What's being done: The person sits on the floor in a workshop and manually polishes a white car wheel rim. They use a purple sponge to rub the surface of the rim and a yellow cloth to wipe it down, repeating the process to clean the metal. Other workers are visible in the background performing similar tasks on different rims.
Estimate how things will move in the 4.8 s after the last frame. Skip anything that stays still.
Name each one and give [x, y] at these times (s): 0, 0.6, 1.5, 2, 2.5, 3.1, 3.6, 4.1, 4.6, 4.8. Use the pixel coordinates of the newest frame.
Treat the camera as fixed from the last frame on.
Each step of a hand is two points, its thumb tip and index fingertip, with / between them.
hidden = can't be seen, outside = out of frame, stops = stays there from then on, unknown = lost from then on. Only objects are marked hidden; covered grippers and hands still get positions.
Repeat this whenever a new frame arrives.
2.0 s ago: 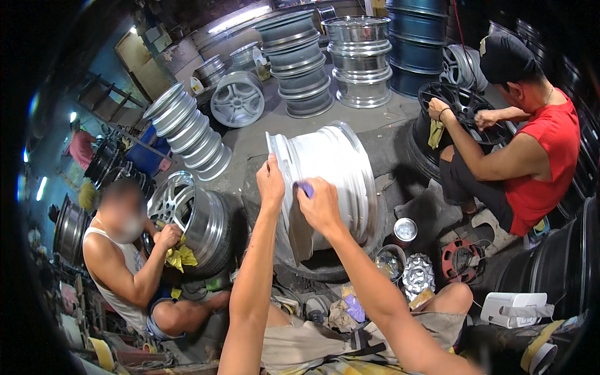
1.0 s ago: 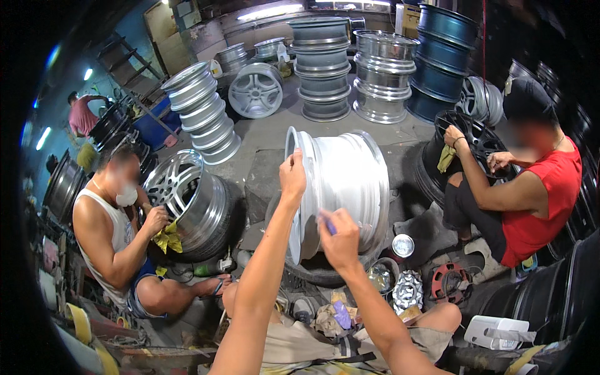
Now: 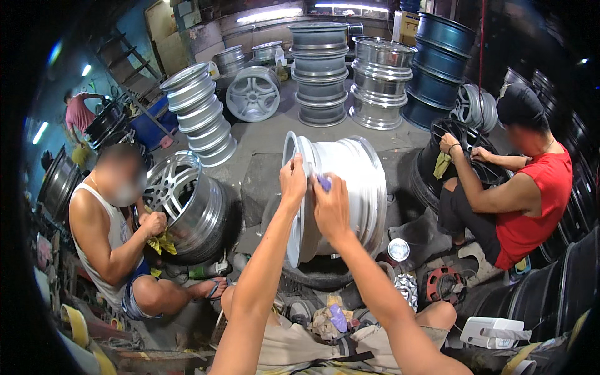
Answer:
small folded purple sanding pad: [323, 183] [322, 185] [318, 173] [331, 266] hidden hidden hidden hidden hidden hidden
left hand: [298, 154]/[306, 167] [298, 154]/[304, 168] [297, 152]/[303, 167] [300, 151]/[295, 163] [305, 223]/[282, 201] [326, 304]/[319, 305] [342, 303]/[339, 304] [337, 314]/[332, 315] [298, 318]/[285, 324] [305, 307]/[288, 309]
right hand: [318, 193]/[316, 176] [315, 191]/[316, 177] [314, 184]/[314, 171] [326, 275]/[325, 266] [326, 312]/[330, 311] [339, 308]/[341, 305] [302, 289]/[303, 283] [299, 296]/[298, 290] [343, 294]/[345, 292] [361, 276]/[359, 282]

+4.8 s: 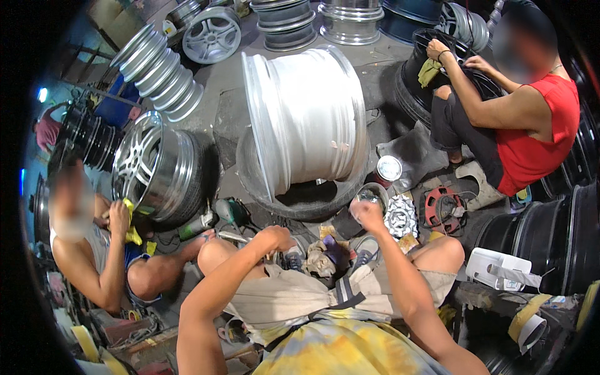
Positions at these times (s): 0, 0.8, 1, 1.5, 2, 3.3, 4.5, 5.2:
white car wheel rim: [305, 119] [275, 120] [271, 120] [263, 120] [263, 119] [259, 120] [264, 117] [259, 120]
round purple sanding sheet: [331, 245] [331, 245] [331, 245] [328, 247] [323, 236] [239, 167] [303, 31] [283, 154]
left hand: [295, 245]/[279, 250] [216, 99]/[217, 106] [210, 79]/[208, 90] [191, 83]/[186, 100] [190, 85]/[190, 99] [190, 90]/[189, 110] [193, 87]/[191, 108] [189, 89]/[199, 99]
right hand: [354, 202]/[352, 208] [301, 147]/[296, 148] [320, 179]/[313, 189] [334, 248]/[335, 240] [324, 229]/[323, 229] [245, 170]/[241, 178] [293, 49]/[298, 35] [283, 164]/[276, 162]

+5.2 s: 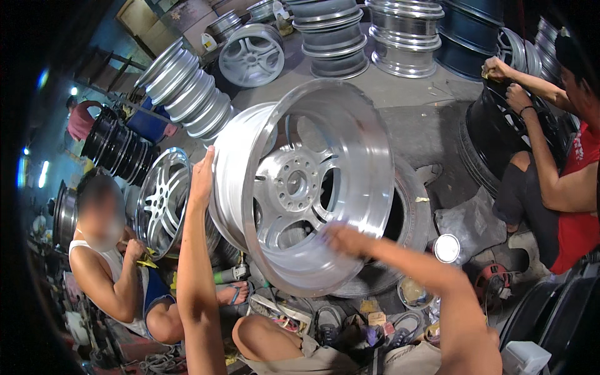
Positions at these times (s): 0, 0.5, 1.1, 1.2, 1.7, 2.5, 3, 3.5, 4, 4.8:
white car wheel rim: [300, 186] [302, 187] [302, 189] [303, 189] [301, 185] [304, 188] [308, 195] [307, 195] [305, 198] [306, 192]
round purple sanding sheet: [328, 232] [274, 212] [301, 198] [311, 184] [324, 154] [326, 172] [337, 153] [347, 136] [323, 159] [378, 255]
left hand: [211, 146]/[225, 155] [213, 147]/[228, 157] [214, 146]/[228, 158] [214, 146]/[228, 158] [213, 146]/[226, 156] [215, 146]/[225, 159] [224, 146]/[237, 159] [226, 144]/[241, 159] [219, 154]/[233, 161] [221, 142]/[235, 155]
right hand: [327, 240]/[318, 234] [266, 215]/[268, 226] [300, 205]/[300, 199] [311, 202]/[308, 196] [320, 170]/[314, 156] [329, 183]/[322, 173] [279, 224]/[276, 219] [357, 158]/[349, 150] [300, 175]/[293, 171] [381, 270]/[381, 259]

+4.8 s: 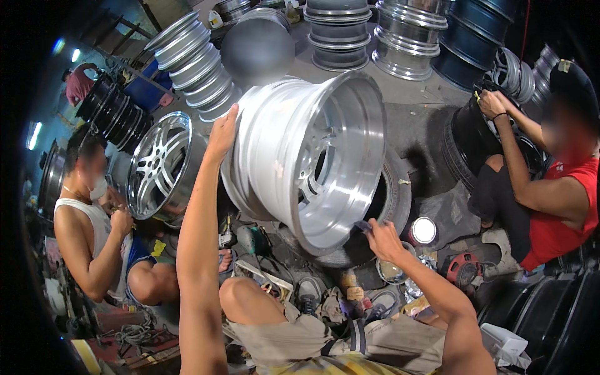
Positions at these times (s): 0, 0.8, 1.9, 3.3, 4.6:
white car wheel rim: [304, 159] [326, 169] [350, 175] [359, 174] [356, 174]
round purple sanding sheet: [362, 227] [349, 297] stops
left hand: [235, 104]/[243, 120] [262, 130]/[255, 137] [283, 118]/[291, 144] [313, 126]/[308, 118] [314, 92]/[308, 93]
right hand: [364, 240]/[364, 231] [369, 286]/[374, 283] [407, 247]/[412, 249] [414, 229]/[410, 218] [432, 169]/[424, 168]

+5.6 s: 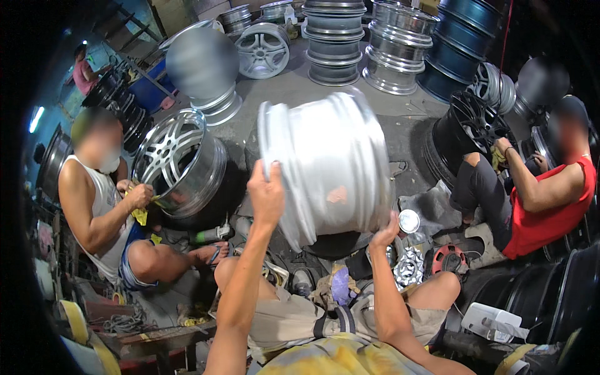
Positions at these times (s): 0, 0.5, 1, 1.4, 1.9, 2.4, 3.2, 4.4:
white car wheel rim: [324, 169] [326, 158] [336, 162] stops
small yellow sanding cloth: hidden [361, 199] [338, 165] [344, 178] [348, 161] [350, 167] [339, 183] [337, 184]
left hand: [277, 162]/[279, 161] [280, 130]/[279, 136] [291, 135]/[291, 144] stops
right hand: [395, 210]/[386, 207] [358, 212]/[360, 197] [343, 182]/[344, 166] [348, 185]/[347, 169] [346, 177]/[348, 163] [350, 177]/[351, 163] [340, 189]/[339, 173] [341, 190]/[339, 173]

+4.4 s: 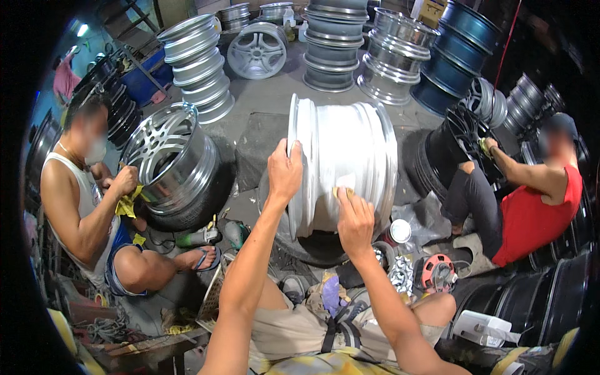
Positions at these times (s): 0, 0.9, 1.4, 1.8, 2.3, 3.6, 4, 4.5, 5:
small yellow sanding cloth: [340, 192] [345, 195] [344, 177] [348, 193] [349, 183] [348, 177] [341, 179] [339, 179] [340, 197]

